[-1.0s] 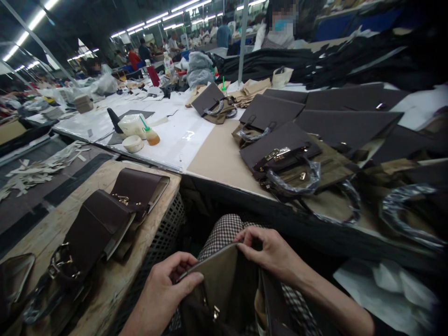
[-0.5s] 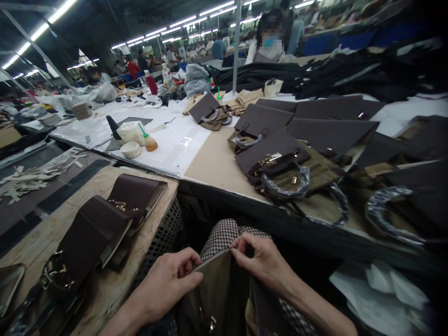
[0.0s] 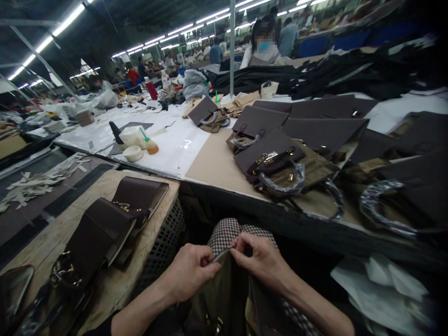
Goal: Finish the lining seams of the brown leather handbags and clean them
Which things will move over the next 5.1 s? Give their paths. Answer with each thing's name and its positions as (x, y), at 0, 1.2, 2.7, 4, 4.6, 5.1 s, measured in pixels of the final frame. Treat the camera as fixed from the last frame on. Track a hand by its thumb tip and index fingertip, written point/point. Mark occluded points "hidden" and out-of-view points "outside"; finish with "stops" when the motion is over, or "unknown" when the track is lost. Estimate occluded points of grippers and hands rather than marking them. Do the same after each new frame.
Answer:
brown leather handbag with olive lining: (229, 301) (228, 312) (226, 302) hidden (228, 303) (230, 316)
left hand: (219, 265)/(208, 275) (196, 289)/(190, 292) (206, 277)/(212, 276) (223, 259)/(213, 265) (223, 275)/(222, 279) (229, 285)/(240, 274)

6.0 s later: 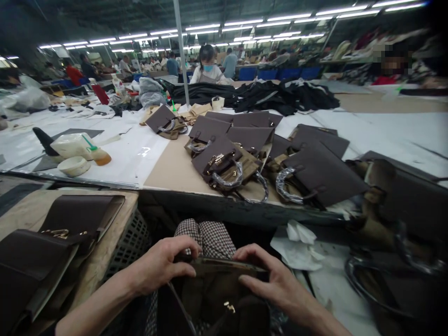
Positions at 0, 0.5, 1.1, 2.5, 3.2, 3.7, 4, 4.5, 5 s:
brown leather handbag with olive lining: (217, 301) (219, 297) (220, 300) (220, 298) (216, 295) (219, 303) (215, 301) (210, 293) (215, 291)
left hand: (195, 272)/(198, 262) (197, 280)/(196, 277) (201, 272)/(193, 271) (202, 257)/(193, 262) (201, 255)/(191, 260) (204, 266)/(199, 248) (199, 269)/(191, 254) (184, 280)/(186, 250) (194, 269)/(199, 267)
right hand: (244, 278)/(240, 263) (247, 273)/(244, 261) (244, 273)/(245, 284) (242, 270)/(240, 259) (237, 268)/(233, 264) (212, 277)/(218, 277) (232, 277)/(222, 282) (208, 269)/(201, 270) (211, 274)/(202, 262)

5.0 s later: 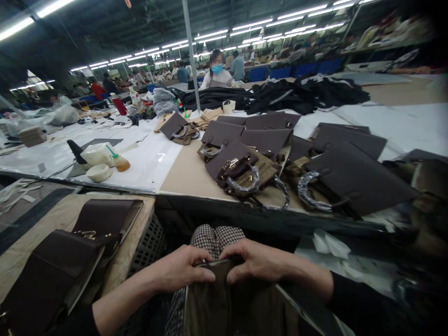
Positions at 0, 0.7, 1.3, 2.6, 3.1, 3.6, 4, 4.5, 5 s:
brown leather handbag with olive lining: (237, 305) (235, 307) (239, 320) (219, 317) (219, 314) (216, 307) (213, 314) stops
left hand: (214, 280)/(218, 277) (214, 275)/(209, 281) (215, 276)/(210, 285) (182, 290)/(187, 288) (188, 281)/(194, 277) (188, 275)/(191, 277) (187, 282)/(190, 284) stops
right hand: (231, 286)/(221, 272) (224, 274)/(229, 277) (227, 277)/(236, 287) (207, 276)/(200, 277) (210, 274)/(205, 277) (207, 271)/(204, 273) (204, 270)/(201, 271) (198, 272)/(195, 274) (200, 275)/(198, 275)

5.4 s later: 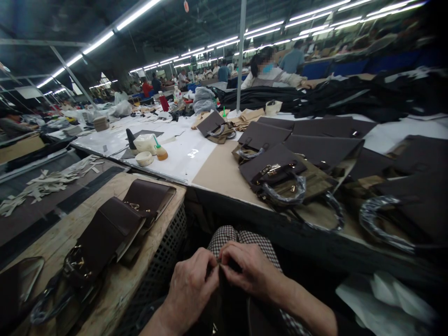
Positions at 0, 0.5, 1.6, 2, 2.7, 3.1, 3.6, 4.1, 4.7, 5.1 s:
brown leather handbag with olive lining: (235, 310) (233, 310) (232, 306) (232, 307) (277, 286) (263, 264) (238, 291) (243, 299) (237, 281) (230, 282)
left hand: (212, 266)/(215, 271) (213, 266)/(212, 266) (218, 279)/(221, 274) (221, 277)/(224, 277) (157, 207)/(160, 201) (223, 262)/(202, 233) (201, 311)/(205, 295) (212, 299)/(212, 290) (203, 279)/(205, 270) (199, 272)/(197, 262)
right hand: (226, 268)/(224, 268) (225, 267)/(224, 267) (237, 271)/(226, 274) (249, 278)/(228, 268) (270, 236)/(262, 236) (306, 237)/(292, 227) (294, 289)/(283, 275) (236, 259)/(230, 249) (243, 257)/(245, 257) (245, 257)/(235, 254)

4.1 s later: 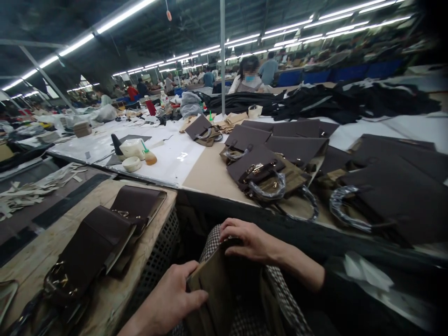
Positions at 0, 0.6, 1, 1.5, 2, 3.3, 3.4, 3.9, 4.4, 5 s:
brown leather handbag with olive lining: (234, 291) (229, 276) (222, 277) (220, 285) (224, 290) (223, 276) (222, 277) (224, 284) stops
left hand: (206, 296)/(206, 288) (197, 278)/(198, 270) (193, 272)/(190, 262) (190, 269)/(194, 262) (191, 270)/(197, 266) (190, 267)/(189, 278) (191, 267)/(190, 279) (191, 272)/(195, 272) (188, 270)/(193, 266) (187, 264)/(189, 264)
right hand: (226, 255)/(221, 246) (233, 252)/(235, 252) (235, 252)/(226, 250) (230, 273)/(234, 280) (232, 269)/(235, 276) (215, 243)/(214, 241) (214, 250)/(210, 242) (205, 257)/(207, 255) (207, 254)/(208, 254) (207, 254)/(210, 252)

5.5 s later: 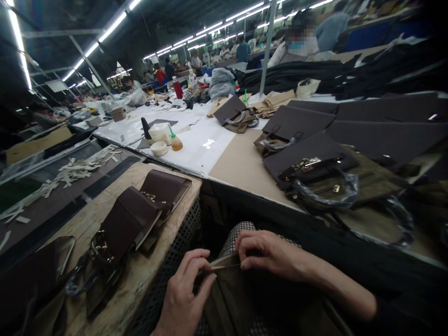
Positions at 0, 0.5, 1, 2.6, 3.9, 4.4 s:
brown leather handbag with olive lining: (259, 301) (263, 307) (268, 307) (259, 290) hidden hidden
left hand: (209, 273)/(212, 273) (211, 275)/(216, 280) (216, 273)/(221, 277) (220, 265)/(222, 264) unknown
right hand: (241, 265)/(248, 268) (245, 265)/(249, 268) (248, 262)/(251, 264) (252, 252)/(254, 253) unknown

